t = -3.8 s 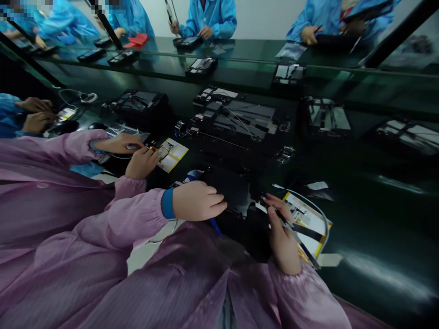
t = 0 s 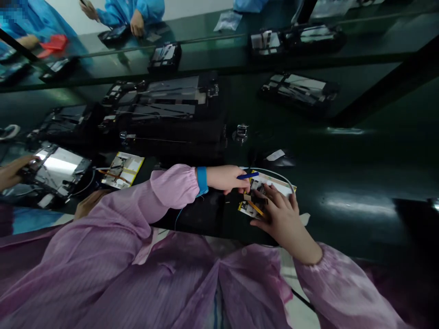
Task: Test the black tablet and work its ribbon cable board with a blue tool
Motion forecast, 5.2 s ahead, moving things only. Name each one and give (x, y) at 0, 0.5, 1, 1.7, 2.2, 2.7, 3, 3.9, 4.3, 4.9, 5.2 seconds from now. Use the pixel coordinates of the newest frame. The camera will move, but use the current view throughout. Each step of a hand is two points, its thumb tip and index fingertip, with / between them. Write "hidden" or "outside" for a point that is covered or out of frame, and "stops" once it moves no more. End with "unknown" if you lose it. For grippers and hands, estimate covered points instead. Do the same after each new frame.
blue pry tool: (248, 175) (249, 171) (257, 175) (257, 181) (258, 181) (260, 182) (259, 182) (256, 172) (257, 173) (263, 171) (272, 208)
black mouse with white label: (276, 159) (276, 159) (276, 159) (276, 159) (276, 159) (276, 159) (276, 159) (271, 155) (281, 141) (292, 172) (292, 172)
left hand: (249, 185)/(245, 192) (250, 189)/(248, 190) (250, 184)/(248, 187) (244, 184)/(244, 185) (245, 185)/(245, 186) (246, 185)/(246, 187) (246, 185)/(248, 186) (255, 183)/(248, 182) (254, 183)/(248, 183) (255, 176)/(253, 178) (260, 209)/(258, 206)
right hand: (250, 215)/(254, 192) (266, 212)/(257, 197) (257, 211)/(255, 195) (250, 207)/(253, 194) (249, 208)/(251, 193) (250, 207)/(250, 193) (249, 207)/(250, 193) (258, 149)/(264, 155) (268, 139)/(275, 133) (257, 209)/(261, 199) (265, 212)/(266, 208)

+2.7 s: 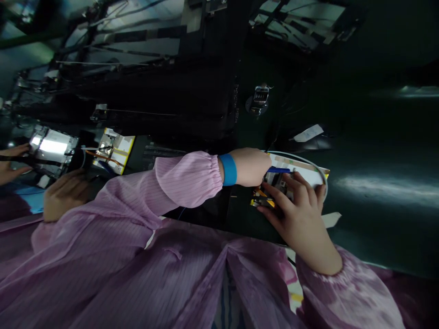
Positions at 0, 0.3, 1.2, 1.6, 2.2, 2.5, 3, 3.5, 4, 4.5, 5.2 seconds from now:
blue pry tool: (278, 170) (278, 170) (275, 157) (277, 158) (287, 159) (293, 207) (246, 183) (241, 204) (252, 210) (253, 209) (255, 217)
yellow-edged board with ribbon cable: (289, 186) (291, 185) (287, 191) (287, 193) (284, 195) (292, 191) (286, 206) (293, 200) (295, 198) (294, 196) (292, 192)
black mouse with white label: (308, 139) (308, 139) (302, 133) (317, 110) (335, 160) stops
left hand: (258, 174)/(258, 174) (259, 174)/(261, 173) (273, 172)/(262, 169) (271, 173)/(261, 171) (275, 165)/(270, 166) (275, 207)/(273, 201) (268, 210)/(260, 208) (259, 230)/(256, 226) (261, 225)/(252, 224) (263, 221)/(256, 222) (259, 219)/(261, 223)
right hand: (261, 201)/(263, 184) (261, 201)/(264, 183) (284, 124)/(291, 133) (298, 107)/(310, 98) (271, 207)/(278, 193) (281, 210)/(282, 203) (347, 286)/(305, 262) (276, 236)/(267, 244) (275, 232)/(262, 232) (269, 229)/(262, 228) (270, 223)/(268, 236)

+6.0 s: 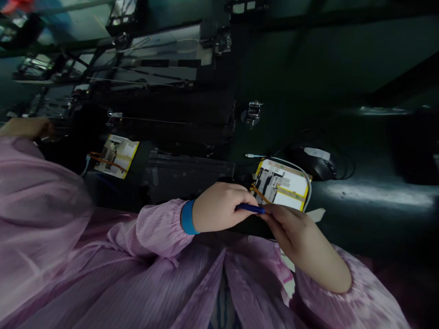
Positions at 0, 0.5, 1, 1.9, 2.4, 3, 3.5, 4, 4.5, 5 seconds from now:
blue pry tool: (251, 208) (252, 208) (252, 208) (252, 205) (252, 209) (248, 205) (251, 215) stops
left hand: (257, 209)/(257, 212) (254, 208)/(254, 212) (251, 208)/(254, 212) (252, 207)/(248, 213) (250, 209)/(252, 212) (252, 210)/(247, 211) (252, 210)/(254, 214) stops
right hand: (265, 212)/(258, 216) (263, 212)/(258, 218) (262, 211)/(259, 220) (259, 213)/(257, 221) (259, 211)/(259, 221) (262, 212)/(256, 218) (265, 214)/(259, 218) (261, 213)/(261, 224) stops

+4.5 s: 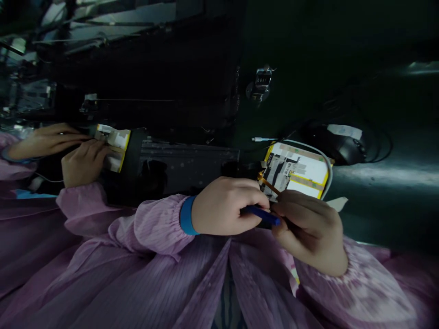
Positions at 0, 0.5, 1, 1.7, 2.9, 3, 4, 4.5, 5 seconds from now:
black tablet screen: (188, 173) (188, 173) (188, 173) (188, 173) (183, 178) (183, 178) (188, 178) (181, 180) (190, 179)
blue pry tool: (262, 215) (261, 214) (261, 215) (238, 197) (115, 148) (113, 148) (115, 140) (106, 145) (120, 142)
yellow-edged board with ribbon cable: (294, 174) (294, 174) (294, 174) (294, 174) (291, 180) (290, 180) (281, 182) stops
left hand: (264, 208)/(265, 214) (260, 208)/(264, 212) (262, 207)/(263, 213) (248, 199)/(262, 188) (138, 154)/(132, 155) (135, 155)/(130, 155) (126, 144)/(136, 142) (105, 143)/(139, 139) (123, 142)/(144, 148)
right hand: (275, 210)/(273, 222) (276, 212)/(275, 223) (276, 211)/(273, 223) (275, 209)/(273, 221) (289, 201)/(288, 209) (291, 199)/(290, 207) (275, 193)/(303, 164) (185, 222)/(175, 194) (175, 221)/(168, 188)

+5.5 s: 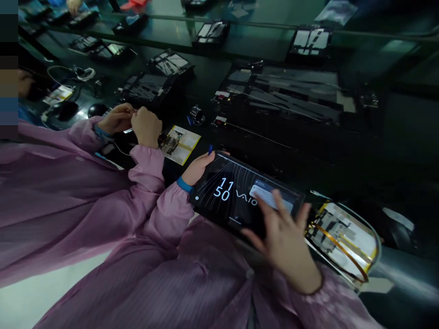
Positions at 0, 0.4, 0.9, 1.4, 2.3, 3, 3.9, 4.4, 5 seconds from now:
black tablet screen: (246, 199) (242, 200) (242, 200) (242, 199) (244, 199) (242, 199) (238, 198) (233, 197) (242, 200)
blue pry tool: (210, 151) (210, 150) (209, 150) (209, 150) (207, 151) (208, 150) (210, 148) (208, 149) (228, 170)
left hand: (219, 150)/(229, 155) (218, 150)/(227, 153) (219, 151)/(227, 155) (217, 151)/(227, 154) (215, 152)/(227, 154) (217, 151)/(225, 155) (217, 151)/(225, 153) (217, 153)/(220, 156) (237, 170)/(235, 159)
right hand: (241, 232)/(251, 202) (241, 232)/(256, 201) (223, 256)/(228, 226) (213, 229)/(218, 194) (242, 210)/(249, 185) (233, 232)/(244, 195) (265, 246)/(261, 227) (374, 245)/(361, 235) (360, 242)/(350, 229)

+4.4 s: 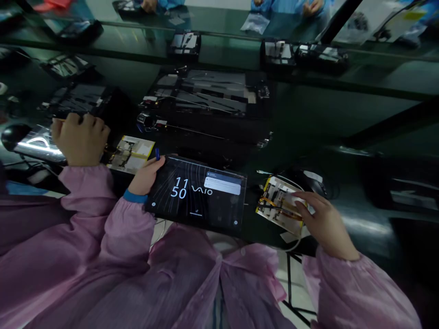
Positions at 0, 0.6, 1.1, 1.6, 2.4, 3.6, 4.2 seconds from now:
blue pry tool: (157, 154) (176, 169) (217, 197) (259, 225) (270, 206) (273, 222) (264, 221)
left hand: (167, 156)/(173, 158) (183, 167)/(184, 157) (266, 223)/(277, 211) (255, 224)/(250, 226) (257, 201)/(254, 204) (264, 223)/(259, 213) (271, 242)/(258, 208)
right hand: (297, 199)/(291, 195) (292, 200)/(286, 193) (292, 200)/(287, 192) (275, 207)/(268, 207) (263, 196)/(258, 201) (263, 207)/(262, 204) (262, 207)/(262, 204)

